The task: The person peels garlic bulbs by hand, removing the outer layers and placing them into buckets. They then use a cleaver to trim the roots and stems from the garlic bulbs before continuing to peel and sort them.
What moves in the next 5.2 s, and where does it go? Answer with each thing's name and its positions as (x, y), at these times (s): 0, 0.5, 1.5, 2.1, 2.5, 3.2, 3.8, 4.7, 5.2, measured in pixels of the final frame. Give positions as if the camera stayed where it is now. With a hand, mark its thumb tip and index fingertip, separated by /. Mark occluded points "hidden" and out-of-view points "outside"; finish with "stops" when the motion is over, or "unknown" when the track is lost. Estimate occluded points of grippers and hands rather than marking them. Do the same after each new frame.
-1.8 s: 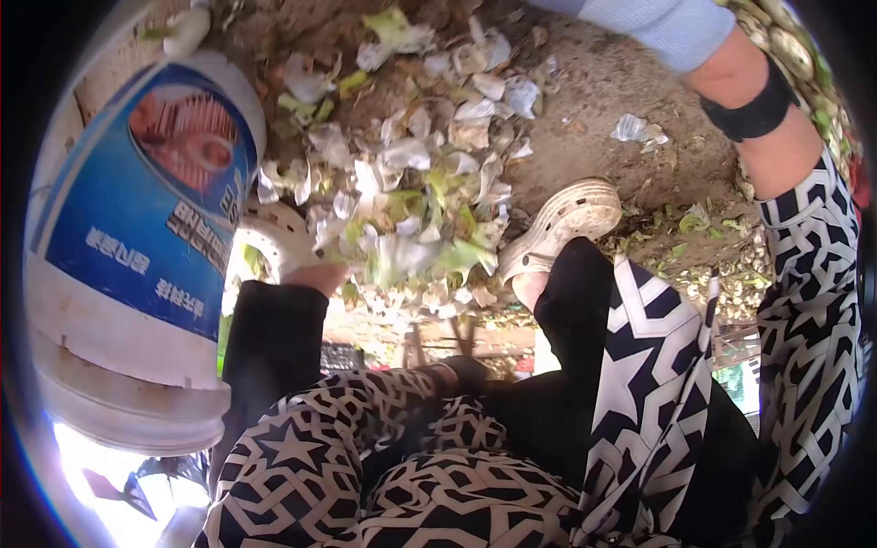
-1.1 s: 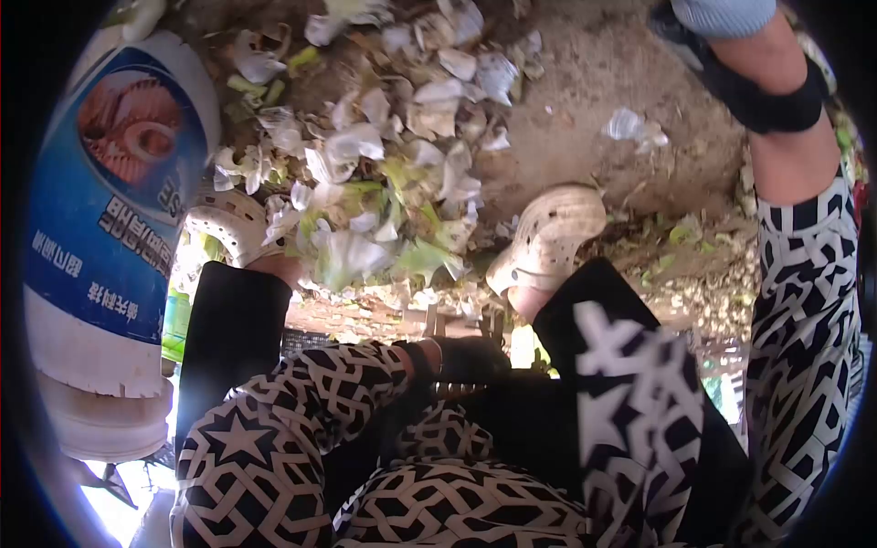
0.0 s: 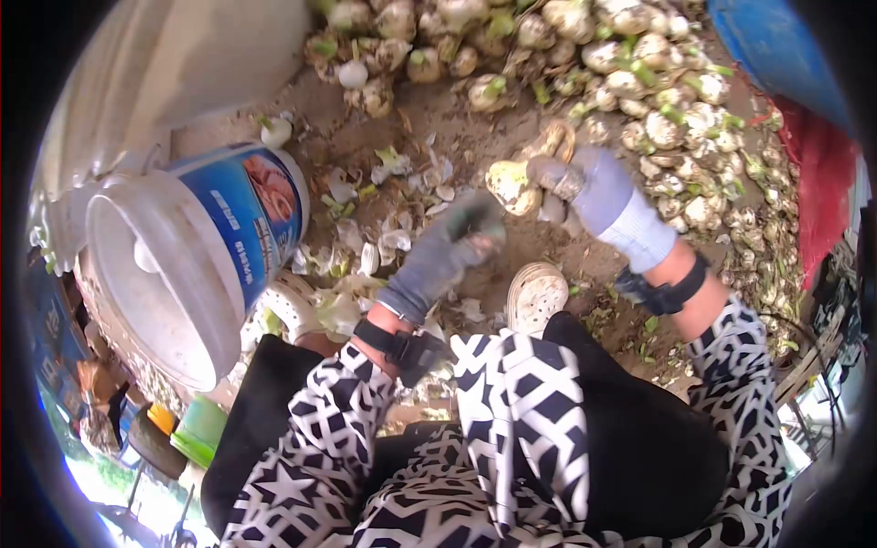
garlic bulb with green stem: (513, 186) (582, 386) (445, 270) (431, 217) (428, 241) (462, 300) (400, 216) hidden hidden
garlic bulb with green stem: hidden hidden hidden hidden hidden hidden hidden (504, 178) (531, 249)
left hand: (504, 253)/(491, 205) (566, 433)/(599, 346) (348, 261)/(425, 207) (461, 219)/(459, 167) (347, 200)/(437, 148) (385, 245)/(496, 159) (361, 222)/(387, 138) (512, 216)/(480, 149) (538, 269)/(524, 211)
right hand: (535, 170)/(537, 197) (635, 385)/(621, 372) (557, 271)/(554, 235) (496, 215)/(491, 222) (523, 251)/(510, 208) (541, 300)/(533, 310) (476, 275)/(466, 260) (528, 154)/(516, 163) (563, 240)/(549, 227)

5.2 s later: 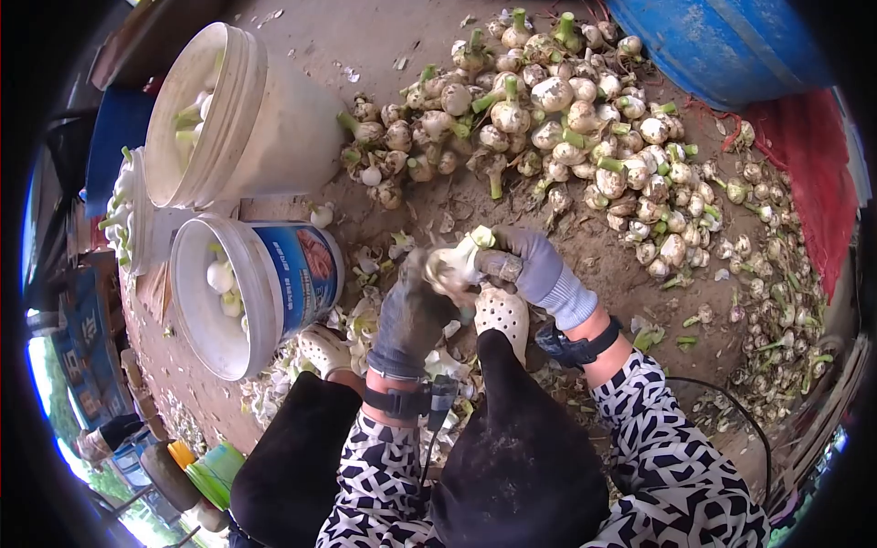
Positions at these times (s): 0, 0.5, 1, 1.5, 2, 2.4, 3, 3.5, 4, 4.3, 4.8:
garlic bulb with green stem: (451, 269) (437, 291) (389, 278) (379, 294) (338, 289) (237, 322) hidden hidden hidden hidden hidden
garlic bulb with green stem: (491, 162) (491, 162) (491, 162) (491, 162) (491, 162) (494, 165) (482, 268) (461, 288) (395, 292) (279, 311) hidden
garlic bulb with green stem: hidden hidden hidden hidden hidden hidden (465, 224) (465, 224) (465, 224) (465, 224) (438, 258)
left hand: (454, 279)/(452, 249) (409, 277)/(419, 248) (345, 253)/(382, 233) (341, 273)/(369, 233) (298, 281)/(316, 250) (362, 264)/(312, 225) (495, 290)/(460, 244) (421, 254)/(436, 253) (384, 266)/(408, 250) (248, 306)/(273, 250) (438, 265)/(421, 246)
right hand: (475, 263)/(468, 257) (461, 280)/(433, 280) (578, 308)/(547, 293) (493, 302)/(497, 309) (480, 297)/(476, 283) (495, 188)/(511, 183) (486, 265)/(482, 260) (486, 288)/(476, 301) (561, 267)/(529, 271) (490, 324)/(484, 297) (453, 263)/(451, 226)

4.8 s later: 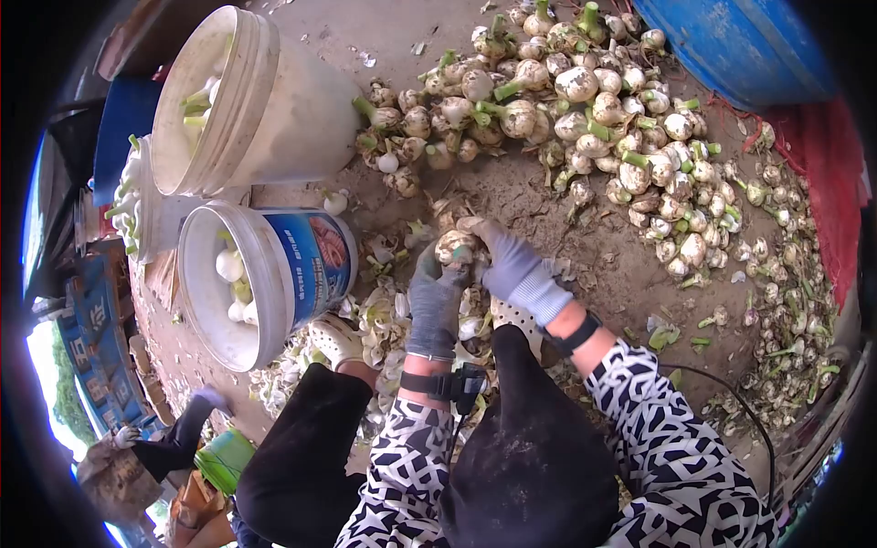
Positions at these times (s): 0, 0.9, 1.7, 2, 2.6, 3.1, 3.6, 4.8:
garlic bulb with green stem: (456, 249) (462, 282) (427, 263) (429, 277) (436, 289) (387, 308) (359, 305) hidden
garlic bulb with green stem: (518, 119) (518, 119) (518, 119) (518, 119) (518, 119) (518, 119) (518, 119) (508, 95)
left hand: (457, 257)/(439, 237) (459, 266)/(450, 249) (436, 275)/(418, 256) (441, 288)/(443, 251) (457, 281)/(447, 254) (346, 272)/(387, 233) (325, 284)/(349, 239) (348, 257)/(391, 225)
right hand: (473, 255)/(472, 217) (508, 280)/(478, 274) (458, 284)/(467, 223) (456, 288)/(459, 270) (454, 311)/(465, 296) (493, 321)/(486, 293) (473, 330)/(475, 323) (501, 115)/(511, 100)

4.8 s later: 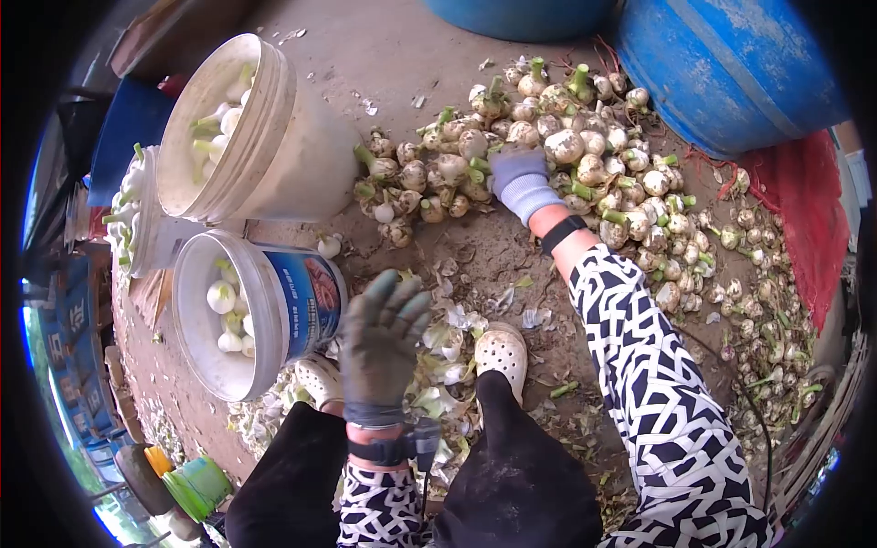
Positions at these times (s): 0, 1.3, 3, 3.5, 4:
garlic bulb with green stem: (502, 156) (439, 358) (404, 333) (402, 336) (182, 349)
left hand: (356, 302)/(394, 275) (426, 346)/(432, 313) (379, 313)/(385, 303) (362, 328)/(387, 313) (187, 386)/(211, 323)
right hand: (494, 174)/(503, 161) (474, 354)/(447, 362) (451, 338)/(432, 317) (418, 343)/(427, 324) (424, 284)/(428, 273)

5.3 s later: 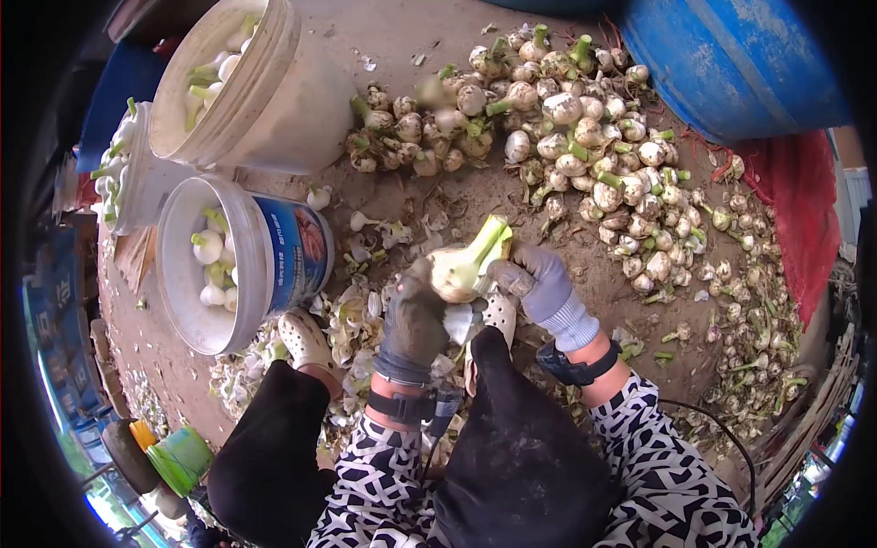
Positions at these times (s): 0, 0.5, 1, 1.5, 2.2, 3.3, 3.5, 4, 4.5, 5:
garlic bulb with green stem: (454, 274) (465, 298) (410, 289) (389, 298) (187, 276) hidden hidden hidden hidden hidden
peeled white garlic bulb: hidden hidden hidden hidden hidden (211, 101) (249, 87) (249, 87) hidden hidden
garlic bulb with green stem: hidden hidden hidden hidden hidden hidden hidden (385, 102) (425, 198) (406, 220)
left hand: (460, 286)/(445, 248) (471, 289)/(461, 266) (375, 252)/(406, 242) (422, 299)/(393, 261) (194, 311)/(231, 247) (322, 239)/(338, 235) (314, 218)/(332, 216) (365, 215)/(338, 194) (421, 205)/(418, 180) (379, 200)/(390, 193)
right hand: (489, 274)/(487, 272) (487, 294)/(464, 302) (647, 328)/(612, 301) (452, 290)/(454, 285) (391, 239)/(389, 226) (199, 87)/(199, 77) (322, 52)/(330, 46) (365, 119)/(382, 111) (436, 175)/(446, 188) (421, 207)/(420, 227)

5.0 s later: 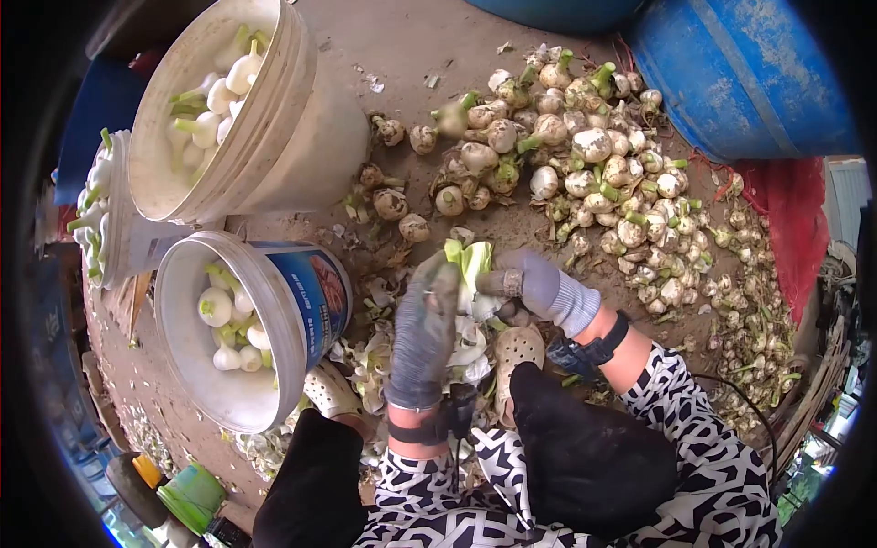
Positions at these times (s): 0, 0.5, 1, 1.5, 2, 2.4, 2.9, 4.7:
garlic bulb with green stem: (459, 285) (377, 318) (418, 368) (389, 305) (258, 351) stops
small garlic bulb: hidden (465, 239) (465, 239) (465, 239) (461, 239) (479, 293) (481, 302) (461, 334)
left hand: (443, 276)/(442, 257) (328, 290)/(355, 289) (398, 331)/(429, 344) (336, 307)/(365, 282) (406, 325)/(353, 290) (494, 315)/(460, 278) (480, 319)/(457, 286) (446, 310)/(456, 312)
right hand: (486, 279)/(481, 297) (630, 309)/(596, 303) (454, 360)/(458, 362) (550, 428)/(533, 424) (461, 251)/(452, 227) (484, 294)/(478, 268) (499, 291)/(487, 284) (544, 285)/(539, 302)

